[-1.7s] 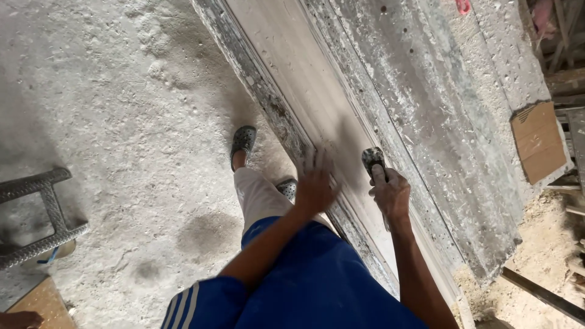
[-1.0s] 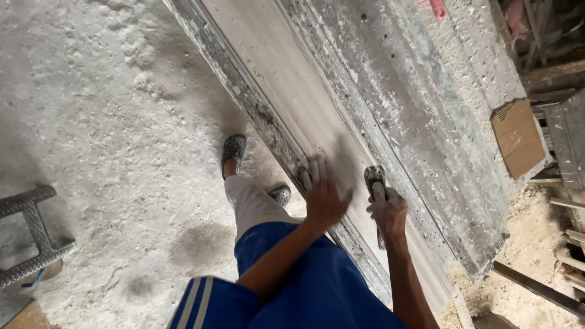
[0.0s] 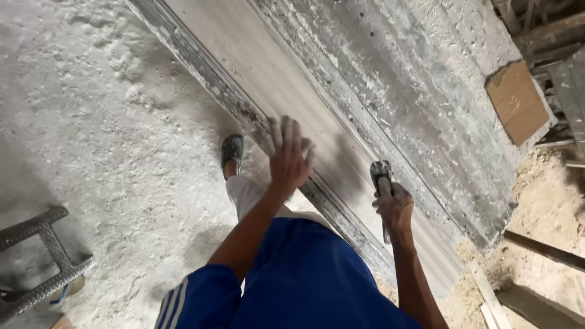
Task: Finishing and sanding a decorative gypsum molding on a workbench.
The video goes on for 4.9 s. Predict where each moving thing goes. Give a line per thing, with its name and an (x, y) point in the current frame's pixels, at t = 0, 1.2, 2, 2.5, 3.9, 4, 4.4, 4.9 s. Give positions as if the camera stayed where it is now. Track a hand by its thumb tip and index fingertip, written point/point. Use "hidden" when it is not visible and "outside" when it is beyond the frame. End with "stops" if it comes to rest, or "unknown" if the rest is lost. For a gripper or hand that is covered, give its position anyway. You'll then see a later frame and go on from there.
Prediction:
plaster-covered utility knife with red handle: (383, 190) (369, 185) (325, 177) (414, 286) (403, 279) (434, 325) (412, 310) outside
left hand: (318, 153)/(311, 133) (356, 220)/(338, 197) (270, 156)/(260, 142) (295, 141)/(287, 122) (327, 165)/(322, 138) (329, 165)/(323, 139) (357, 205)/(357, 181) (364, 231)/(355, 200)
right hand: (382, 182)/(378, 194) (369, 178)/(364, 180) (319, 174)/(330, 176) (411, 285)/(419, 292) (402, 282)/(406, 276) (430, 313)/(421, 297) (415, 310)/(407, 306) outside

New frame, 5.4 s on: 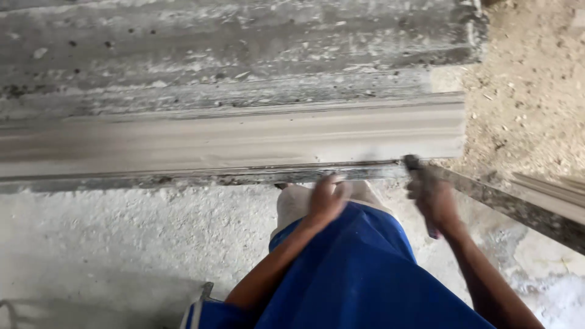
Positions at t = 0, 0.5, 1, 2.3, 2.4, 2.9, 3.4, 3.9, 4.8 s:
plaster-covered utility knife with red handle: (420, 187) (291, 169) (343, 168) (296, 170) (337, 166) (429, 175) (306, 168) (492, 179) (446, 192)
left hand: (346, 184)/(341, 179) (233, 201)/(210, 197) (245, 171)/(218, 160) (256, 184)/(233, 173) (256, 180)/(234, 169) (265, 173)/(242, 160) (252, 190)/(228, 179) (260, 183)/(238, 170) (346, 155)/(340, 124)
right hand: (415, 171)/(410, 167) (279, 172)/(285, 163) (338, 167)/(346, 173) (295, 178)/(296, 173) (345, 171)/(326, 149) (425, 174)/(409, 164) (304, 172)/(309, 167) (483, 174)/(484, 167) (436, 177)/(437, 180)

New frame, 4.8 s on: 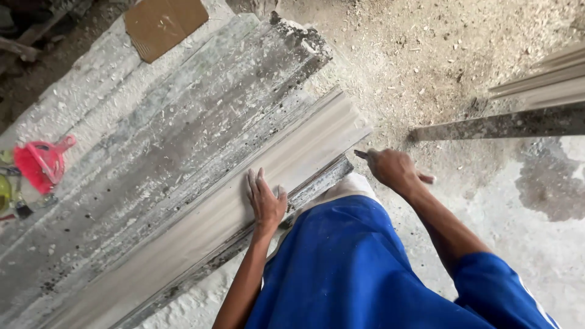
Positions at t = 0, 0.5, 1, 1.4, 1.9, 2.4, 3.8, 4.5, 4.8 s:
plaster-covered utility knife with red handle: (384, 163) (395, 153) (392, 161) (406, 142) (396, 144) (384, 137) (359, 99) (396, 139) (383, 127)
left hand: (280, 187)/(259, 169) (290, 199)/(258, 174) (289, 207)/(258, 175) (292, 201)/(259, 176) (362, 150)/(339, 106) (374, 144)/(343, 100) (364, 151)/(341, 105) (359, 119)/(358, 124) (354, 119)/(353, 121)
right hand: (365, 157)/(373, 157) (377, 146)/(387, 157) (376, 152)/(379, 158) (400, 137)/(397, 123) (392, 142)/(386, 134) (381, 134)/(372, 131) (357, 90)/(354, 94) (391, 137)/(384, 132) (376, 125)/(369, 122)

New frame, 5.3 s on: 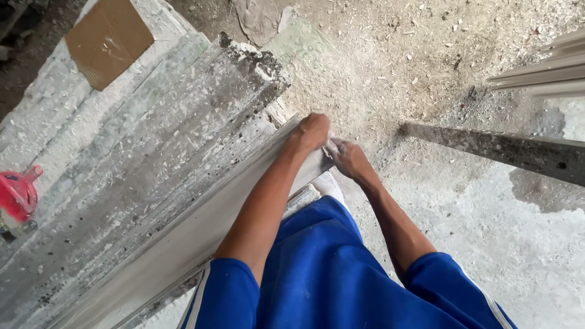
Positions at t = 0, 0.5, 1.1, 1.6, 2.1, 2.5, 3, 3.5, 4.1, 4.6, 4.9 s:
plaster-covered utility knife with red handle: (336, 149) (330, 151) (301, 136) (278, 153) (282, 146) (307, 111) (284, 125) (255, 151) (255, 150) (201, 192) (166, 226)
left hand: (322, 138)/(322, 136) (263, 151)/(254, 138) (207, 179)/(195, 176) (191, 206)/(171, 208) (196, 206)/(174, 210) (199, 208)/(177, 212) (170, 277)/(166, 291) (180, 269)/(176, 289) (179, 265)/(176, 285) (177, 268)/(173, 286) (176, 267)/(170, 288)
right hand: (329, 149)/(328, 142) (325, 144)/(325, 142) (280, 138)/(276, 130) (276, 156)/(260, 146) (271, 153)/(267, 146) (305, 121)/(295, 116) (283, 134)/(280, 128) (258, 160)/(253, 154) (257, 160)/(254, 158) (204, 200)/(201, 199) (165, 235)/(165, 233)

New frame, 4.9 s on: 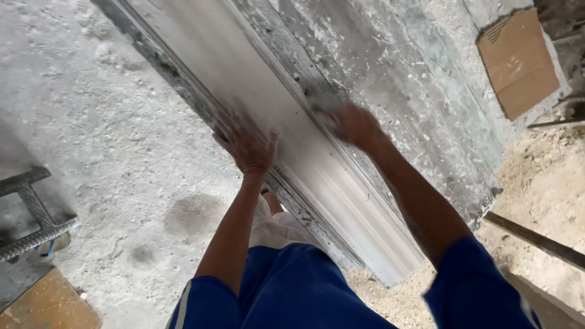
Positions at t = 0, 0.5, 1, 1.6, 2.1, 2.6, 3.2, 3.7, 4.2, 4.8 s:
plaster-covered utility knife with red handle: (329, 117) (333, 122) (280, 65) outside outside outside outside outside outside outside
left hand: (273, 128)/(227, 107) (273, 129)/(231, 109) (150, 23)/(103, 5) outside outside outside outside outside outside outside
right hand: (320, 118)/(311, 106) (330, 129)/(321, 114) (275, 66)/(268, 56) outside outside outside outside outside outside outside

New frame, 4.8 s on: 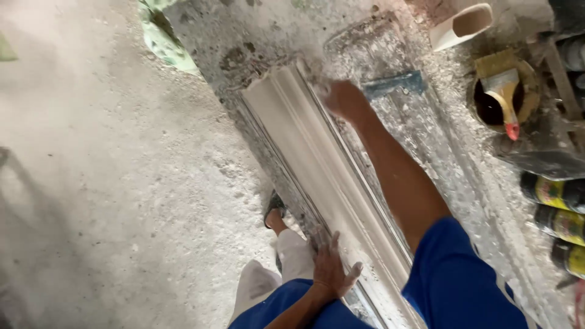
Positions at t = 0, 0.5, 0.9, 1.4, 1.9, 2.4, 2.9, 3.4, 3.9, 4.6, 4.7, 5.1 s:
plaster-covered utility knife with red handle: (327, 92) (390, 210) (314, 75) (310, 48) (347, 109) (350, 119) (352, 119) (335, 109) (326, 9) (269, 41) (245, 18) (200, 17)
left hand: (361, 261)/(332, 232) (280, 105)/(246, 88) (283, 104)/(252, 90) (285, 102)/(257, 91) (287, 104)/(257, 90) (290, 106)/(258, 90) (268, 77)/(257, 56) (320, 25)/outside outside (253, 29)/(270, 25) (207, 19)/(227, 11) outside
right hand: (322, 93)/(320, 78) (386, 209)/(378, 194) (313, 79)/(306, 62) (311, 58)/(313, 43) (345, 121)/(342, 93) (346, 132)/(346, 106) (345, 120)/(354, 107) (330, 112)/(340, 102) (315, 13)/(323, 5) (258, 35)/(276, 37) (240, 12)/(256, 8) (198, 1)/(198, 24)

